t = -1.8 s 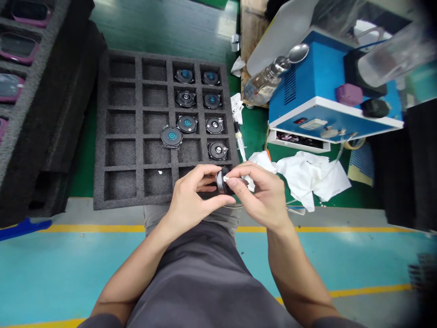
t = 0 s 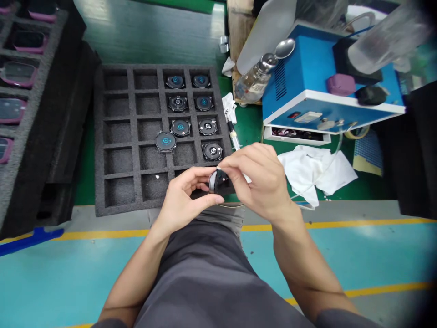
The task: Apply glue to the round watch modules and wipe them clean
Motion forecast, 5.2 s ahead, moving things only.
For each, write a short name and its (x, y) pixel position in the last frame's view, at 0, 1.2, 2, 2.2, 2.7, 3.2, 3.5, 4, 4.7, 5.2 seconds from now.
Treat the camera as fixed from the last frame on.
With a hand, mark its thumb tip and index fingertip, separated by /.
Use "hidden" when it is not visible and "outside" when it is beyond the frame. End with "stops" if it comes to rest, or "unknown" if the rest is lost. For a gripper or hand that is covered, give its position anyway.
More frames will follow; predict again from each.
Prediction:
round black watch module: (217, 181) (217, 182) (216, 181) (206, 173) (199, 162) (193, 159) (193, 160) (199, 170) (204, 174) (207, 177)
small white wipe: (218, 169) hidden (233, 181) (236, 174) (223, 173) (223, 173) (223, 173) (223, 173) (222, 178) (235, 165)
orange stick tool: (266, 153) (266, 153) (266, 153) (266, 153) (266, 153) (272, 154) (307, 163) (268, 171) hidden hidden
left hand: (225, 202)/(218, 172) (224, 199)/(220, 171) (225, 201)/(217, 169) (213, 185)/(207, 159) (200, 163)/(194, 153) (208, 169)/(188, 148) (209, 170)/(189, 149) (211, 171)/(196, 158) (211, 179)/(208, 168) (212, 182)/(213, 171)
right hand: (228, 166)/(221, 171) (227, 191)/(219, 198) (239, 181)/(234, 183) (242, 174)/(237, 177) (281, 152)/(274, 151) (287, 172)/(280, 177) (315, 175)/(316, 160) (273, 179)/(255, 171) (247, 181)/(230, 172) (258, 170)/(243, 164)

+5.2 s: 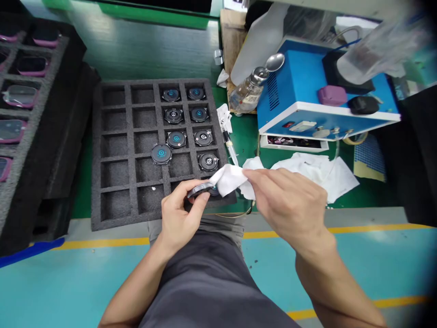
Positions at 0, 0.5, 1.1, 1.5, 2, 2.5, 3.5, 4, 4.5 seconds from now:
round black watch module: (201, 190) (201, 191) (203, 192) (204, 192) (203, 194) (202, 197) (190, 189) (192, 186) (191, 191)
small white wipe: (229, 179) (220, 192) (220, 190) (220, 188) (219, 190) (214, 196) (216, 191) (214, 186) (214, 192)
left hand: (207, 195)/(207, 184) (207, 196)/(209, 185) (207, 196)/(210, 186) (207, 196)/(212, 186) (207, 197)/(212, 187) (207, 199)/(216, 191) (195, 189)/(195, 173) (199, 202)/(198, 173) (189, 194)/(199, 179)
right hand: (252, 183)/(237, 177) (243, 193)/(228, 189) (242, 190)/(228, 187) (244, 189)/(229, 186) (240, 188)/(225, 187) (236, 190)/(220, 191) (237, 186)/(221, 186) (235, 177)/(218, 180) (235, 179)/(217, 183)

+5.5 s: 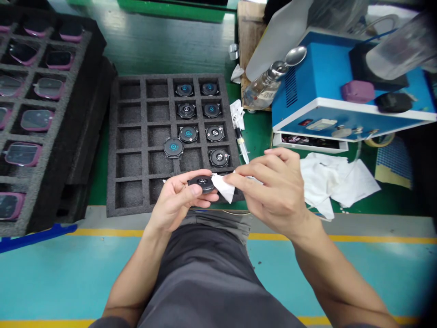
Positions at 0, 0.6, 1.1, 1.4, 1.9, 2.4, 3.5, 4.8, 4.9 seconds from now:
round black watch module: (202, 184) (204, 183) (203, 183) (203, 183) (202, 184) (202, 181) (202, 184) (190, 176) (191, 177)
small white wipe: (224, 187) (229, 187) (225, 187) (225, 187) (221, 187) (226, 183) (224, 186) (211, 186) (210, 184)
left hand: (206, 186)/(212, 173) (205, 186)/(212, 173) (207, 187)/(212, 173) (207, 186)/(212, 173) (208, 189)/(213, 173) (199, 182)/(211, 171) (203, 186)/(212, 174) (198, 182)/(191, 170) (200, 183)/(191, 172)
right hand: (242, 176)/(226, 180) (248, 174)/(230, 177) (245, 175)/(226, 179) (248, 174)/(228, 178) (237, 178)/(220, 182) (250, 172)/(231, 175) (245, 174)/(225, 179) (229, 187)/(214, 181) (227, 187)/(211, 181)

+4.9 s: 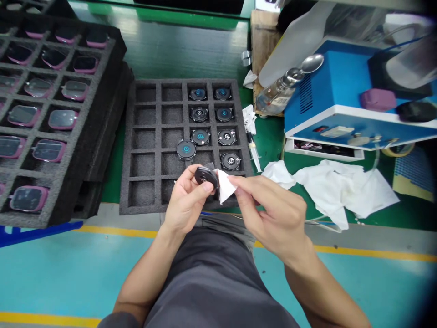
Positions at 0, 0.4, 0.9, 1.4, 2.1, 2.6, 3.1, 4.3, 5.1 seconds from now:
round black watch module: (206, 178) (208, 178) (209, 179) (210, 180) (213, 187) (207, 186) (207, 185) (224, 185) (225, 186)
small white wipe: (225, 186) (225, 184) (227, 184) (227, 184) (236, 161) (235, 176) (234, 177) (239, 189) (245, 188)
left hand: (217, 184)/(206, 173) (221, 186)/(208, 174) (221, 187)/(209, 175) (222, 187)/(209, 175) (219, 194)/(224, 178) (208, 191)/(213, 173) (211, 189)/(213, 172) (229, 194)/(226, 181) (231, 195)/(226, 171)
right hand: (243, 190)/(227, 183) (242, 188)/(226, 180) (244, 190)/(228, 179) (244, 188)/(229, 179) (239, 165)/(235, 167) (232, 177)/(231, 179) (232, 177)/(231, 178) (258, 196)/(241, 185) (261, 189)/(249, 178)

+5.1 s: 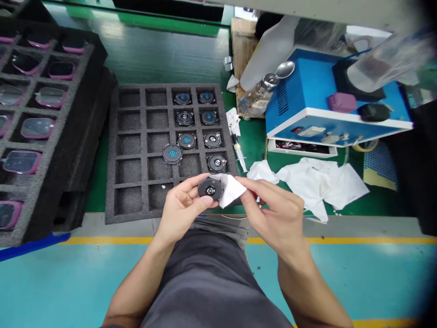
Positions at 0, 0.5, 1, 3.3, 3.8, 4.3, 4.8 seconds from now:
round black watch module: (210, 190) (207, 175) (235, 174) hidden hidden hidden hidden
small white wipe: (231, 190) (281, 156) (259, 159) stops
left hand: (216, 198)/(211, 175) (215, 188)/(204, 165) (240, 187)/(227, 162) unknown
right hand: (245, 190)/(233, 180) (291, 171)/(291, 152) (298, 173)/(293, 164) outside unknown

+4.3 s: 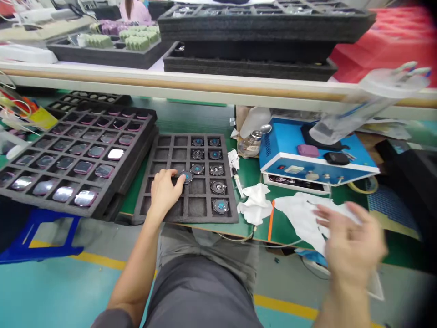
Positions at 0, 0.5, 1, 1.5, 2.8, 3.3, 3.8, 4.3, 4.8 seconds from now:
round black watch module: (186, 177) (191, 173) (209, 175) (199, 175) (167, 183) (169, 183) (170, 182) (199, 181) (208, 181)
crumpled white cloth: (255, 210) (255, 210) (255, 210) (258, 203) (210, 203) (221, 201) (218, 196) (242, 177) (221, 181)
left hand: (183, 176)/(178, 174) (191, 176)/(187, 171) (210, 179)/(200, 174) (202, 179)/(193, 175) (173, 185)/(167, 181) (176, 185)/(170, 182) (175, 184)/(169, 180) (204, 185)/(200, 181) (212, 185)/(208, 183)
right hand: (321, 214)/(330, 199) (280, 203)/(279, 197) (287, 207)/(284, 201) (275, 202)/(273, 205) (204, 194)/(203, 195) (200, 205)/(203, 206) (231, 173)/(230, 179) (254, 176)/(254, 175) (225, 183)/(223, 181)

